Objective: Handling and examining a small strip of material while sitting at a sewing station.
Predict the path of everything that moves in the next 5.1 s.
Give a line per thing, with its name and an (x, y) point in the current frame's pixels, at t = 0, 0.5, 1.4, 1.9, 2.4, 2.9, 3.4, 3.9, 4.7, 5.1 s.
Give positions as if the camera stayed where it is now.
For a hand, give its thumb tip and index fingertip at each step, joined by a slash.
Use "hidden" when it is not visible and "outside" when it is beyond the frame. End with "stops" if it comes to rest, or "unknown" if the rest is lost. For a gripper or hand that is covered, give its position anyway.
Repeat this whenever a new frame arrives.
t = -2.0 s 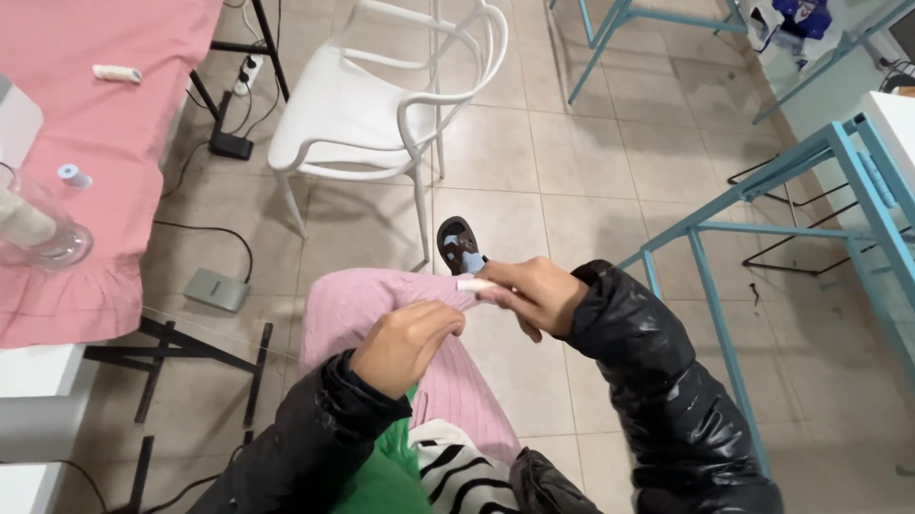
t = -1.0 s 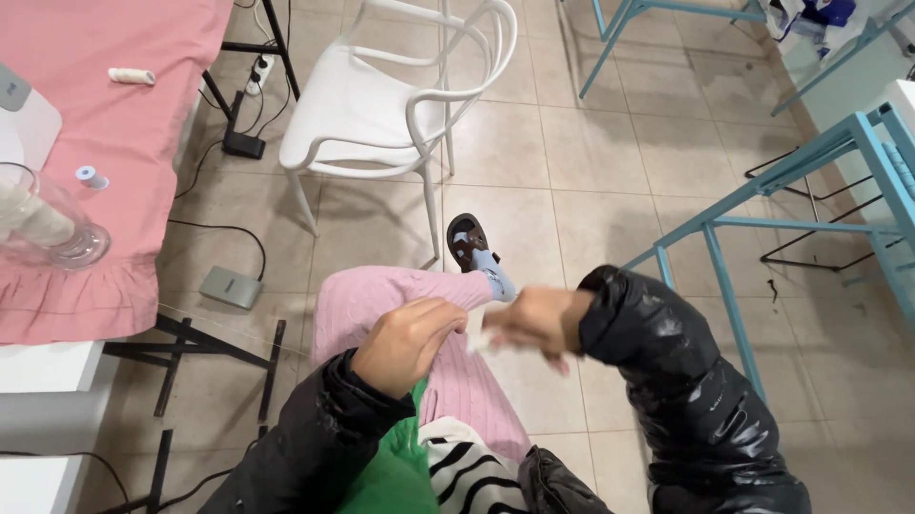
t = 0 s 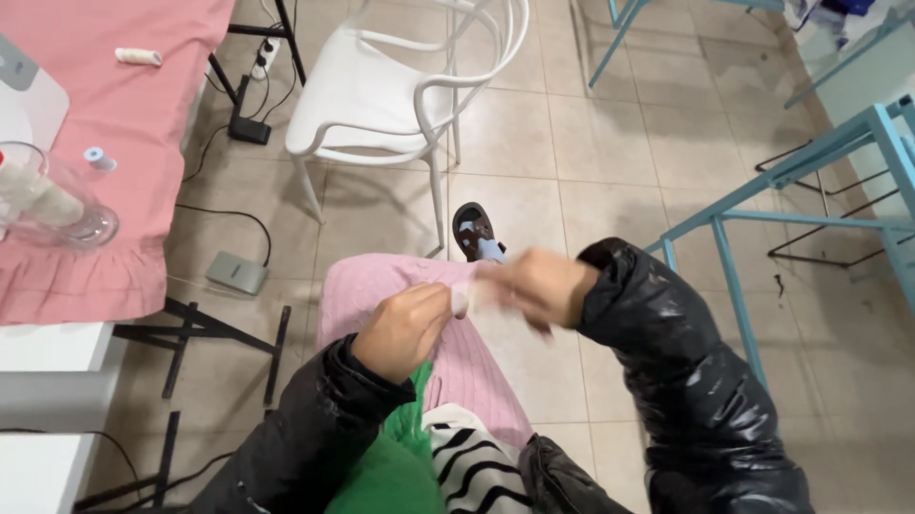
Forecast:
small white thread spool: (470, 296) (462, 293) (443, 303) (707, 185) (696, 222) (691, 240) (510, 303) (509, 298) (498, 286) (505, 298)
left hand: (451, 314)/(460, 310) (437, 317)/(448, 311) (226, 246)/(240, 238) outside outside (78, 328)/(87, 280) (508, 350)/(494, 270) (492, 320)/(497, 318) (483, 325)/(485, 322) (475, 320)/(480, 316)
right hand: (488, 302)/(485, 302) (474, 298)/(473, 293) (445, 299)/(428, 313) (708, 201)/(698, 210) (808, 272)/(785, 276) (678, 248)/(664, 251) (519, 311)/(501, 306) (519, 308)/(514, 306) (513, 313)/(514, 304) (519, 318)/(513, 310)

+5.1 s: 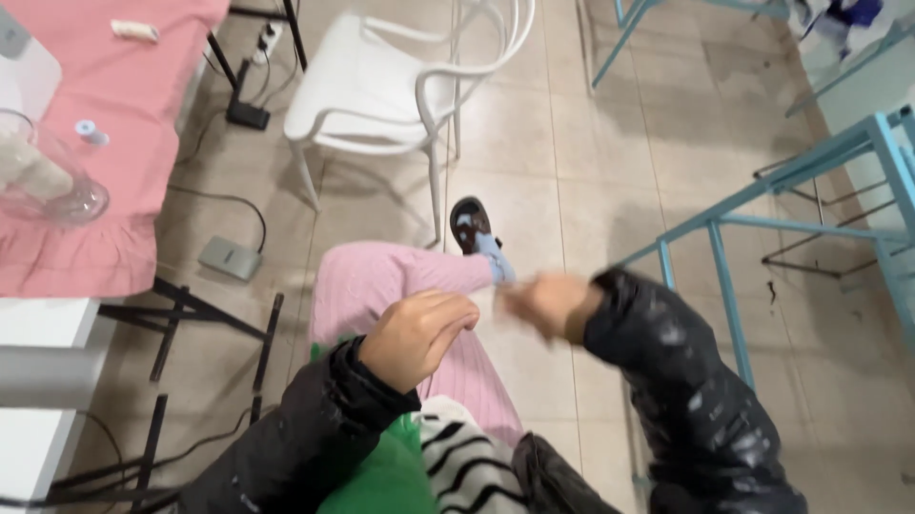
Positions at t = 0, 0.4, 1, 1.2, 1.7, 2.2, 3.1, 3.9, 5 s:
small white thread spool: (495, 300) (479, 356) (476, 321) (472, 309) (480, 369) (477, 342) (477, 301) (461, 336) (748, 287)
left hand: (464, 321)/(469, 317) (457, 316)/(463, 313) (450, 317)/(463, 306) (451, 319)/(460, 313) (454, 318)/(462, 315) (454, 320)/(461, 316) (439, 319)/(450, 312) (437, 313)/(446, 304) outside
right hand: (508, 321)/(502, 312) (496, 334)/(497, 332) (501, 322)/(487, 312) (504, 314)/(483, 300) (497, 338)/(502, 338) (493, 329)/(489, 323) (506, 325)/(478, 306) (477, 321)/(474, 315) (756, 284)/(739, 293)

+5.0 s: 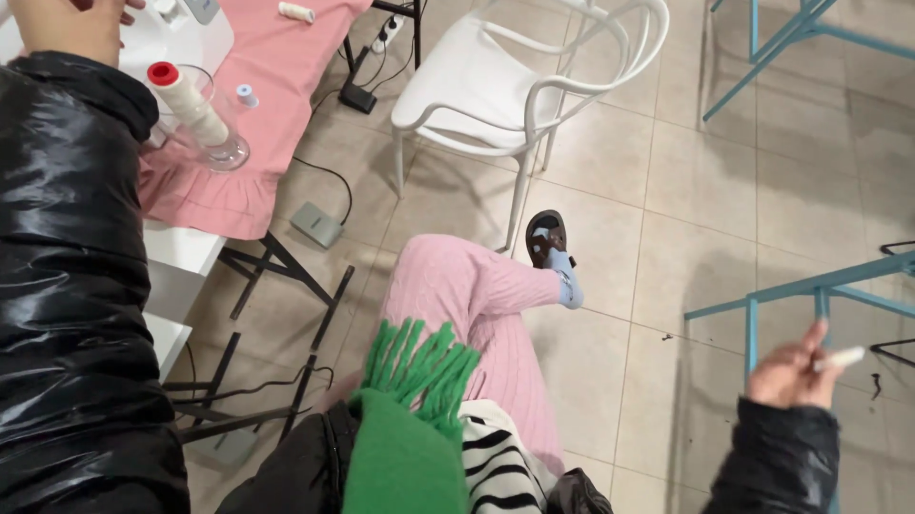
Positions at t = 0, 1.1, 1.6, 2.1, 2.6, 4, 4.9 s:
small white thread spool: (841, 358) (545, 300) (547, 287) (577, 294) (573, 295) (530, 354) (530, 353)
left hand: (98, 6)/(103, 3) (520, 323)/(532, 276) (528, 308)/(533, 295) (577, 346)/(570, 257) (543, 316)/(558, 309) (518, 320)/(528, 320) (508, 330)/(515, 326)
right hand: (851, 358)/(829, 363) (559, 309)/(550, 288) (564, 303)/(551, 287) (588, 304)/(574, 287) (575, 311)/(576, 292) (555, 343)/(555, 334) (549, 343)/(545, 334)

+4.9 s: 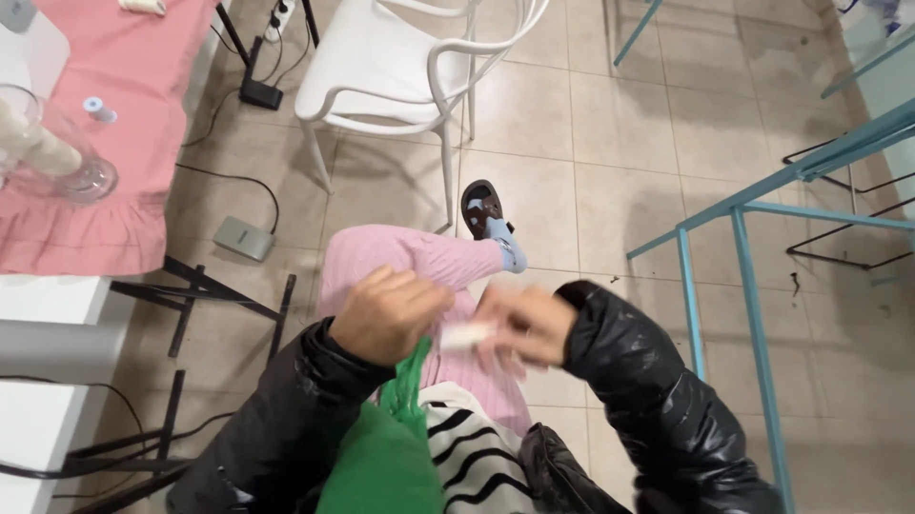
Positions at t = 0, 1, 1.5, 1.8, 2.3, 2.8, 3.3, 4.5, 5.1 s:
small white thread spool: (466, 336) (432, 314) (393, 323) (361, 226) (278, 259) (249, 219) (513, 73) (560, 261) (590, 271)
left hand: (440, 316)/(446, 311) (404, 307)/(417, 299) (373, 299)/(378, 292) (327, 282)/(335, 270) (249, 247)/(254, 231) (210, 216)/(208, 209) outside (461, 299)/(470, 189) (549, 300)/(557, 295)
right hand: (483, 322)/(479, 314) (454, 309)/(451, 299) (416, 290)/(414, 282) (384, 260)/(380, 256) (306, 227)/(297, 220) (275, 201)/(262, 203) (520, 107)/(487, 91) (576, 268)/(574, 265) (594, 293)/(588, 282)

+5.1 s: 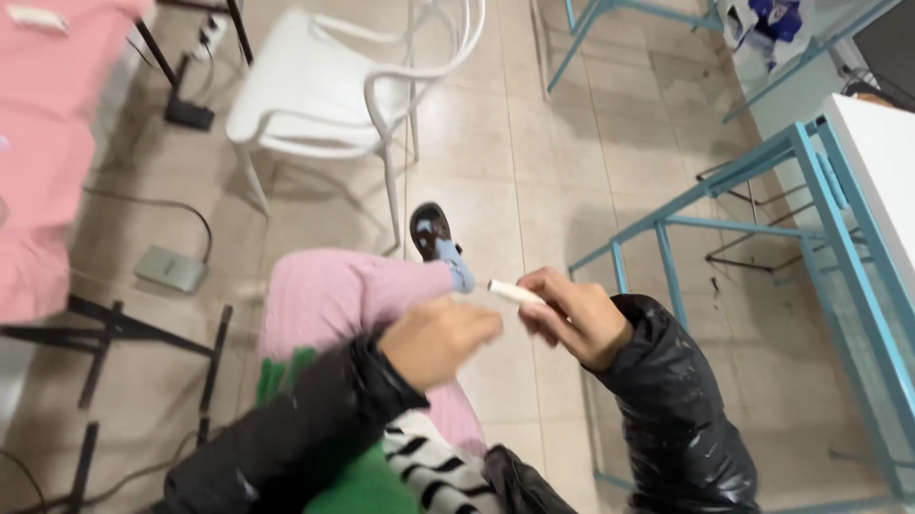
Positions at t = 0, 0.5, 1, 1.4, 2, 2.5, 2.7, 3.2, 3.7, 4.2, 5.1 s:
small white thread spool: (515, 293) (492, 297) (486, 324) (458, 304) (437, 331) (444, 304) (417, 377) (431, 320) (413, 298) (343, 318) (343, 120)
left hand: (476, 326)/(483, 320) (470, 323)/(479, 320) (456, 321)/(468, 319) (438, 334)/(448, 327) (416, 329)/(430, 322) (422, 338)/(431, 331) (421, 346)/(429, 333) (416, 346)/(418, 341) (388, 332)/(405, 324) (319, 293)/(329, 287) (63, 194)/(72, 182)
right hand: (519, 314)/(514, 304) (509, 323)/(501, 318) (494, 340)/(488, 338) (472, 329)/(463, 324) (466, 326)/(454, 323) (461, 322)/(455, 308) (451, 353)/(440, 344) (453, 337)/(445, 330) (431, 319)/(414, 307) (367, 303)/(362, 308) (356, 140)/(323, 158)

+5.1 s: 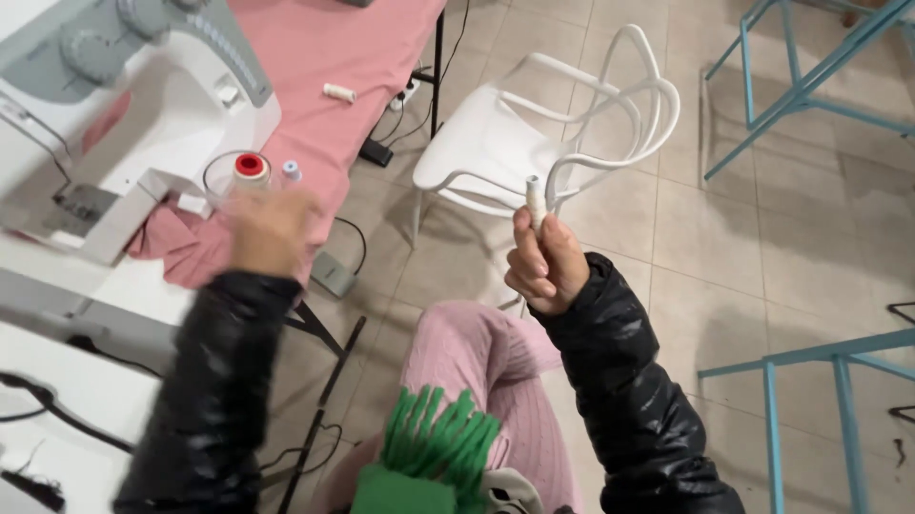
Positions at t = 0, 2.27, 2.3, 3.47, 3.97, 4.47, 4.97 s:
small white thread spool: (536, 201) (760, 385) (736, 371) (611, 362) (600, 365) (573, 422) (577, 379)
right hand: (543, 220)/(509, 229) (764, 400)/(747, 398) (743, 388)/(726, 386) (617, 389)/(605, 392) (615, 386)/(602, 390) (606, 403)/(593, 409) (593, 396)/(583, 408)

